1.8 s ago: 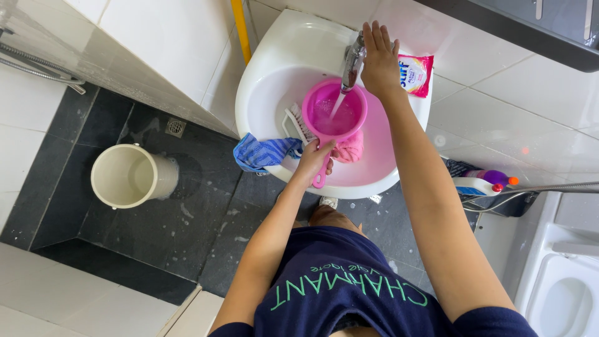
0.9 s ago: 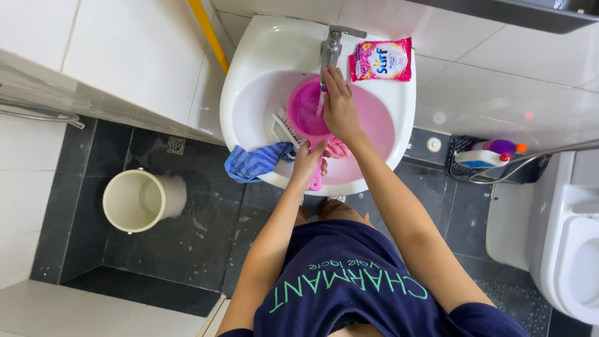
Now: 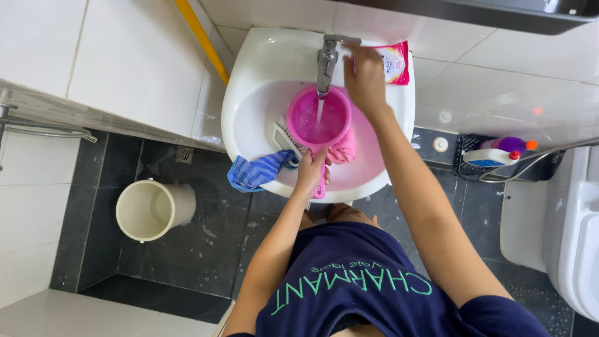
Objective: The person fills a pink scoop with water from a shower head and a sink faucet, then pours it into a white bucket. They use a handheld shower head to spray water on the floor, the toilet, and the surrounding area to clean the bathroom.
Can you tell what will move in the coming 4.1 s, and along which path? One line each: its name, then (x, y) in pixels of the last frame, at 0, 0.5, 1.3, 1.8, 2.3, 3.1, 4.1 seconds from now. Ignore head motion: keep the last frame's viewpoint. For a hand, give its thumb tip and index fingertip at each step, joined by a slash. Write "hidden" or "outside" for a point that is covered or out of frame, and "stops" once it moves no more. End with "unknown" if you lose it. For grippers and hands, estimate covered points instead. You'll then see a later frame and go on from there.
pink plastic scoop: (319, 120) (320, 119) (325, 141) (380, 181) (498, 321) outside outside
chrome faucet lever: (343, 39) (340, 37) (334, 48) (334, 48) (334, 48) hidden hidden
left hand: (325, 149)/(326, 153) (326, 147)/(326, 152) (319, 171)/(319, 176) (358, 229)/(354, 224) outside/(451, 317) (467, 288)/(458, 267) (489, 245)/(480, 235)
right hand: (345, 62)/(342, 51) (341, 49)/(347, 39) (393, 133)/(389, 121) (387, 241)/(373, 227) (471, 327)/(456, 305) outside outside

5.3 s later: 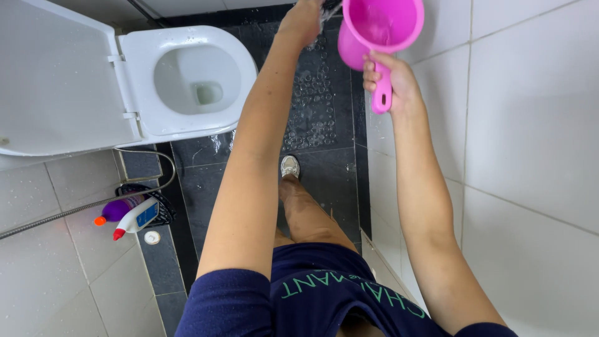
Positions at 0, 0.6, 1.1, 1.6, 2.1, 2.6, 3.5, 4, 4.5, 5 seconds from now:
pink plastic scoop: (380, 28) (362, 169) (366, 73) (335, 125) (313, 198) (395, 124) (242, 175) (82, 323) outside outside
left hand: (314, 19)/(318, 4) (224, 149)/(222, 136) (183, 178)/(179, 168) (157, 148)/(156, 144) (156, 170)/(157, 167) (170, 161)/(170, 158) (178, 213)/(171, 212) (126, 294)/(115, 299) outside outside
right hand: (370, 56)/(367, 59) (353, 175)/(353, 177) (345, 100)/(346, 98) (339, 142)/(332, 141) (295, 188)/(298, 187) (346, 158)/(375, 144) (262, 200)/(267, 182) (135, 304)/(134, 283) outside outside

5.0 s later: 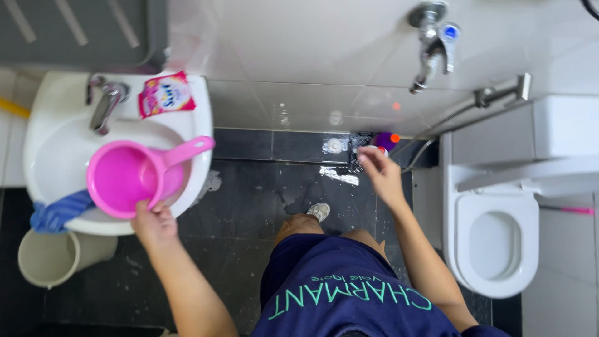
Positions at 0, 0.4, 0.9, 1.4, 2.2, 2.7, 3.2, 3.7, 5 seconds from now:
pink plastic scoop: (134, 178) (151, 160) (236, 136) (236, 136) hidden hidden hidden hidden hidden
chrome handheld sprayer with hose: (506, 93) (506, 93) (501, 87) (591, 58) (521, 301) (529, 274) (540, 288) (551, 307) outside
left hand: (143, 198)/(143, 196) (131, 173)/(143, 172) unknown
right hand: (363, 159)/(361, 151) (488, 118)/(497, 119) (490, 81)/(493, 80) (578, 47)/(577, 43) (515, 306)/(512, 303) (526, 283)/(520, 272) (535, 291)/(526, 281) (540, 306)/(534, 296) outside

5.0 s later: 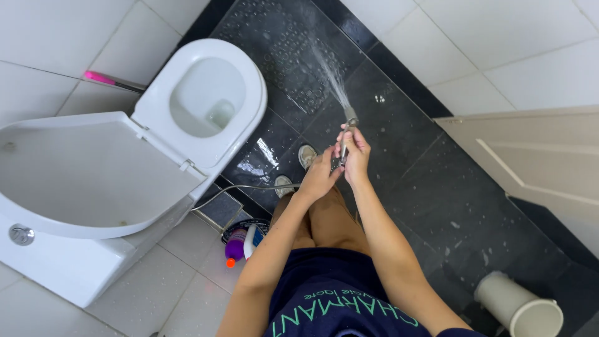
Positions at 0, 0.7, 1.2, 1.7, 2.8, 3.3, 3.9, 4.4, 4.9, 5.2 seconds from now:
chrome handheld sprayer with hose: (348, 134) (368, 148) (310, 112) (296, 96) (399, 101) (391, 95) (333, 69) (298, 93) (302, 88) (313, 82)
left hand: (341, 169)/(333, 148) (280, 197)/(272, 185) (319, 126)/(301, 94) (300, 100)/(285, 77) (391, 104)/(396, 90) (386, 102)/(391, 87) (336, 76)/(329, 60) (303, 102)/(291, 88) (303, 97)/(294, 80) (309, 89)/(303, 70)
right hand: (347, 132)/(342, 126) (375, 145)/(366, 138) (308, 110)/(303, 103) (294, 104)/(292, 94) (393, 106)/(387, 102) (385, 104)/(380, 101) (331, 77)/(324, 70) (299, 98)/(293, 99) (301, 96)/(295, 96) (312, 90)/(305, 88)

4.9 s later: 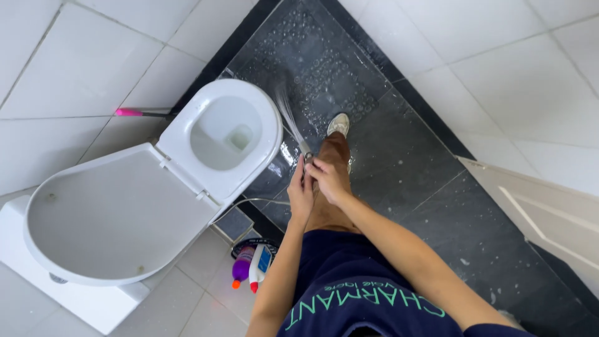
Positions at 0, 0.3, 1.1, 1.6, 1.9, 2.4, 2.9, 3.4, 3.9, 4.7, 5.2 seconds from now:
chrome handheld sprayer with hose: (309, 161) (320, 156) (316, 117) (363, 119) (356, 118) (367, 135) (388, 169) (388, 258) (337, 248) (330, 254) (305, 236)
left hand: (307, 174)/(300, 157) (314, 167)/(310, 149) (322, 153)/(311, 137) (314, 184)/(297, 166) (300, 192)/(280, 180) (336, 169)/(322, 149) (374, 187)/(374, 166) (311, 248)/(320, 226) (316, 262)/(325, 240) (313, 269)/(326, 251) (293, 245)/(297, 228)
right hand: (308, 166)/(302, 163) (319, 160)/(313, 156) (317, 113)/(311, 106) (367, 115)/(359, 109) (362, 112)/(353, 108) (379, 128)/(370, 122) (390, 172)/(385, 162) (396, 259)/(396, 250) (340, 246)/(342, 237) (329, 256)/(331, 247) (310, 239)/(308, 230)

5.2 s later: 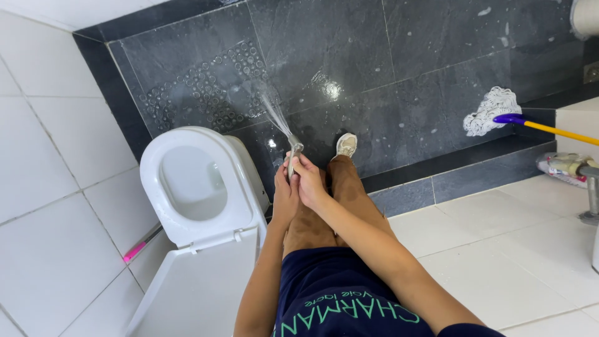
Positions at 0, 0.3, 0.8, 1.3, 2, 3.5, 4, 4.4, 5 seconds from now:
chrome handheld sprayer with hose: (293, 160) (286, 160) (248, 165) (231, 129) (241, 123) (211, 138) (215, 140) (231, 75) (226, 155)
left hand: (295, 176)/(285, 164) (289, 177)/(278, 164) (250, 179)/(232, 168) (238, 137)/(227, 140) (244, 123)/(249, 133) (180, 99)/(193, 104) (193, 96)/(204, 97) (222, 79)/(224, 81) (202, 102)/(212, 99)
right hand: (294, 157)/(287, 154) (288, 157)/(280, 155) (248, 160)/(242, 160) (227, 121)/(225, 128) (232, 126)/(240, 131) (203, 133)/(210, 134) (212, 140)/(216, 135) (225, 81)/(232, 82) (225, 158)/(227, 150)

